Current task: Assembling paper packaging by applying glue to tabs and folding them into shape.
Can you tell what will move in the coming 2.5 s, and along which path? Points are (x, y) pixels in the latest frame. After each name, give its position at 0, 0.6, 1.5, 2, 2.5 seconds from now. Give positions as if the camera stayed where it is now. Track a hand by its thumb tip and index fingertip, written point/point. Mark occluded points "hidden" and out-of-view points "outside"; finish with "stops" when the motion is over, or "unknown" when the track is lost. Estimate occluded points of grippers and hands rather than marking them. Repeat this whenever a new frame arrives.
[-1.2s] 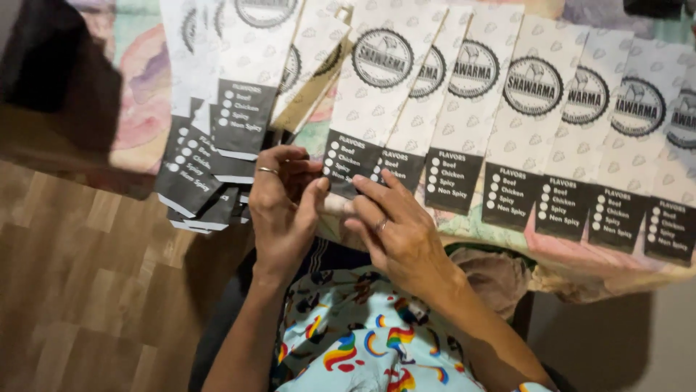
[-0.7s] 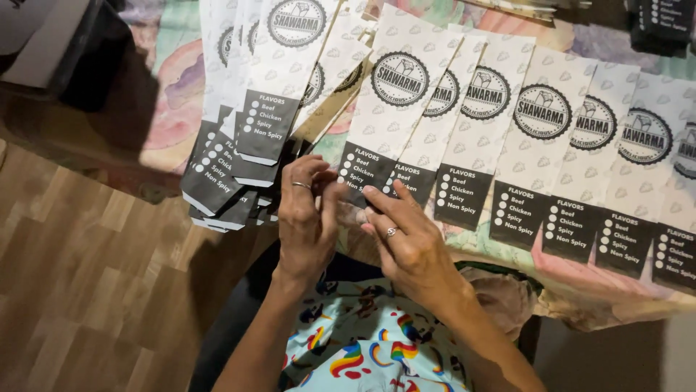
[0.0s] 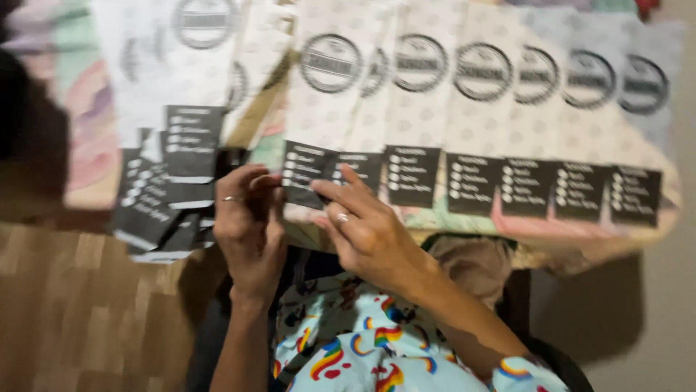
white and black shawarma paper bag: (324, 96) (319, 100) (319, 100) (320, 95) (384, 99)
white and black shawarma paper bag: (367, 107) (367, 107) (367, 107) (367, 107) (359, 62)
white and black shawarma paper bag: (643, 120) (643, 120) (643, 120) (639, 124) (609, 104)
left hand: (274, 188)/(265, 171) (459, 286)/(474, 260) (475, 306)/(486, 293) (335, 117)/(292, 102) (407, 111)/(346, 80)
right hand: (310, 215)/(325, 216) (476, 267)/(493, 255) (574, 295)/(581, 293) (620, 156)/(679, 161) (606, 148)/(617, 127)

